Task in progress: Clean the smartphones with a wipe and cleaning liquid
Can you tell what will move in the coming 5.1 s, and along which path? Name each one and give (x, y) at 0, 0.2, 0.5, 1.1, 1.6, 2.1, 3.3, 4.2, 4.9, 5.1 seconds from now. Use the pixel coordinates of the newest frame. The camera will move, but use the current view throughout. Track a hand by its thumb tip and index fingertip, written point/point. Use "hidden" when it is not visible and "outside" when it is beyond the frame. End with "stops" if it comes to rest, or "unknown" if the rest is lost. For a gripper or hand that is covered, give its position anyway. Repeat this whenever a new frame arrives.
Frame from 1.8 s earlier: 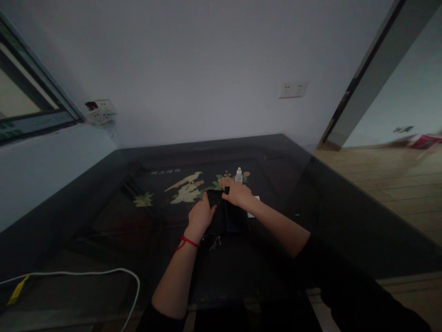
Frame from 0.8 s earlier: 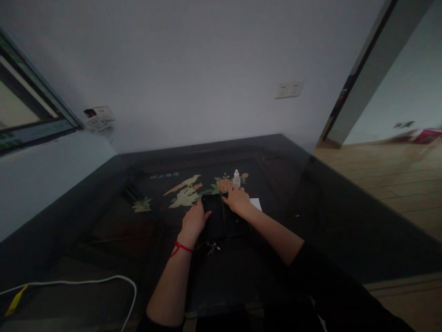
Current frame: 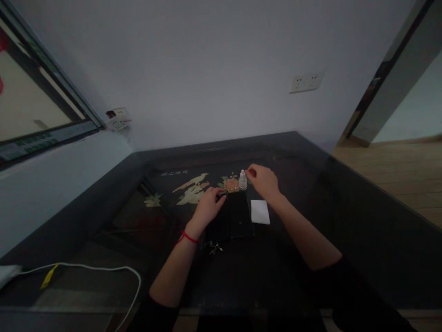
white dropper cap: (243, 173) (243, 172) (240, 174) (236, 174) (237, 173) (239, 171) (263, 197) (242, 164) (237, 175) (238, 173)
left hand: (224, 196)/(224, 191) (237, 185)/(236, 177) (241, 186)/(239, 180) (237, 185)/(236, 181) (238, 185)/(236, 181) (238, 185)/(236, 181) (239, 184)/(237, 181) (240, 185)/(239, 181) (239, 184)/(237, 181) (239, 184)/(235, 181)
right hand: (246, 172)/(246, 174) (246, 170)/(246, 167) (240, 176)/(240, 175) (237, 174)/(233, 173) (237, 172)/(235, 172) (239, 168)/(237, 169) (265, 194)/(265, 195) (245, 162)/(245, 161) (238, 174)/(238, 174) (235, 174)/(239, 173)

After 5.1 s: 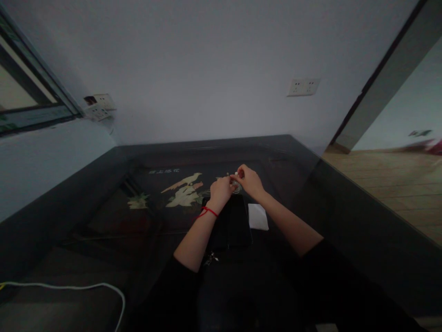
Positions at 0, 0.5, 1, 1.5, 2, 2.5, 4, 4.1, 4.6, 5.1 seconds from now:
black phone case with charm: (218, 230) (218, 230) (214, 222) (221, 215) (245, 233) (244, 236) (242, 230) (240, 227) (239, 225) (244, 240)
white wipe: (258, 217) (258, 217) (257, 216) (266, 196) (249, 202) (244, 211) (241, 217) (242, 220) (245, 214) (248, 206)
left hand: (236, 186)/(231, 183) (220, 185)/(214, 184) (203, 217)/(202, 211) (211, 204)/(214, 200) (238, 222)/(235, 207) (233, 217)/(233, 205) (227, 210)/(236, 204) (225, 208)/(232, 201) (228, 209)/(224, 194) (234, 213)/(242, 210)
right hand: (232, 176)/(236, 174) (261, 208)/(265, 206) (258, 217)/(261, 212) (265, 192)/(266, 190) (258, 207)/(246, 202) (249, 218)/(237, 216) (246, 224)/(233, 220) (248, 226)/(235, 224) (248, 219)/(236, 214) (250, 214)/(239, 210)

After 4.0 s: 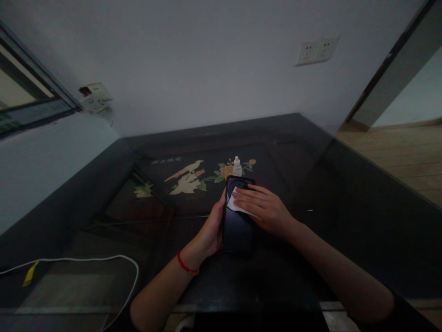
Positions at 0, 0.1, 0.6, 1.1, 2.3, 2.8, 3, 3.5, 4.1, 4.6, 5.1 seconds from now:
black phone case with charm: (238, 215) (236, 212) (234, 211) (240, 225) (237, 212) (217, 201) (221, 203) (223, 203) (217, 199) (218, 204) (228, 218)
white wipe: (237, 202) (237, 205) (242, 198) (244, 191) (233, 224) (234, 230) (242, 207) (233, 225) (238, 224) (238, 230) (247, 204)
left hand: (226, 196)/(236, 189) (223, 193)/(232, 186) (226, 194)/(223, 180) (232, 198)/(242, 195) (221, 194)/(239, 193) (197, 186)/(225, 186) (205, 188)/(230, 188) (209, 189)/(233, 189) (206, 187)/(230, 188) (210, 188)/(232, 191) (231, 199)/(244, 191)
right hand: (245, 209)/(232, 205) (247, 211)/(233, 209) (247, 204)/(236, 200) (250, 198)/(239, 195) (237, 228)/(224, 223) (242, 236)/(228, 233) (256, 213)/(239, 203) (242, 232)/(228, 226) (246, 226)/(233, 221) (240, 231)/(231, 228) (253, 203)/(245, 203)

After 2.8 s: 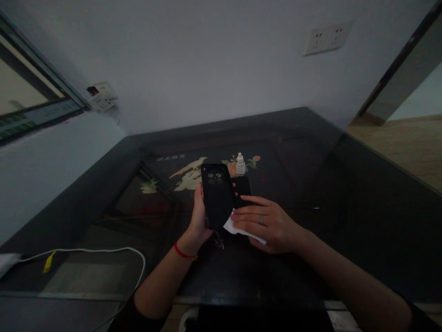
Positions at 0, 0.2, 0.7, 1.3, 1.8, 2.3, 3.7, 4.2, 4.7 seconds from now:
black phone case with charm: (219, 196) (222, 198) (227, 199) (222, 194) (224, 198) (235, 213) hidden hidden (225, 192)
white wipe: (237, 226) (245, 203) (236, 221) (242, 220) (241, 226) (251, 200) (238, 224) (244, 213) (240, 224)
left hand: (201, 182)/(229, 182) (209, 184)/(234, 185) (212, 185)/(237, 186) (210, 184)/(233, 184) (213, 185)/(235, 187) (234, 195)/(248, 187) unknown
right hand: (245, 233)/(231, 229) (259, 210)/(242, 200) (245, 228)/(230, 222) (250, 222)/(236, 217) (243, 228)/(234, 224) (257, 200)/(248, 200) (242, 225)/(230, 223) (242, 217)/(235, 219) (233, 223)/(231, 229)

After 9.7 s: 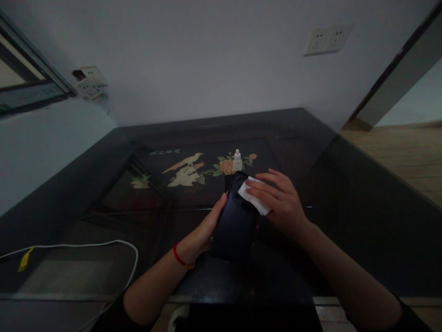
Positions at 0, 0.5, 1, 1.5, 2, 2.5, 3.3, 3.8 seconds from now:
black phone case with charm: (236, 221) (224, 203) (231, 196) (234, 207) (242, 217) (240, 215) (231, 205) (230, 203)
white wipe: (253, 196) (250, 205) (240, 224) (265, 182) (245, 194) (239, 204) (224, 235) (231, 227)
right hand: (256, 198)/(243, 194) (253, 208)/(238, 204) (247, 235)/(231, 224) (269, 191)/(257, 176) (255, 202)/(238, 190) (247, 210)/(230, 202) (235, 239)/(219, 236) (239, 233)/(225, 230)

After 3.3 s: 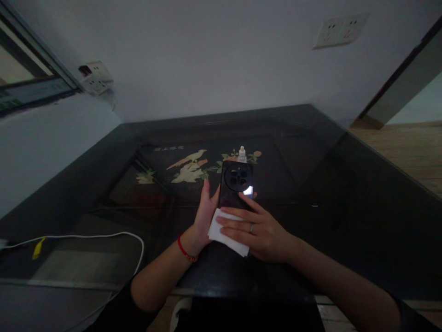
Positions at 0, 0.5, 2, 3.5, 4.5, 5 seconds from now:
white wipe: (228, 231) (235, 224) (250, 207) (273, 178) (243, 206) (250, 196)
left hand: (211, 179)/(239, 179) (212, 181)/(239, 180) (214, 180)/(241, 180) (219, 183)/(247, 184) (220, 183)/(243, 182) (216, 181)/(241, 181)
right hand: (238, 235)/(222, 232) (243, 230)/(229, 226) (256, 219)/(242, 211) (277, 190)/(266, 177) (253, 208)/(241, 208) (256, 205)/(244, 203)

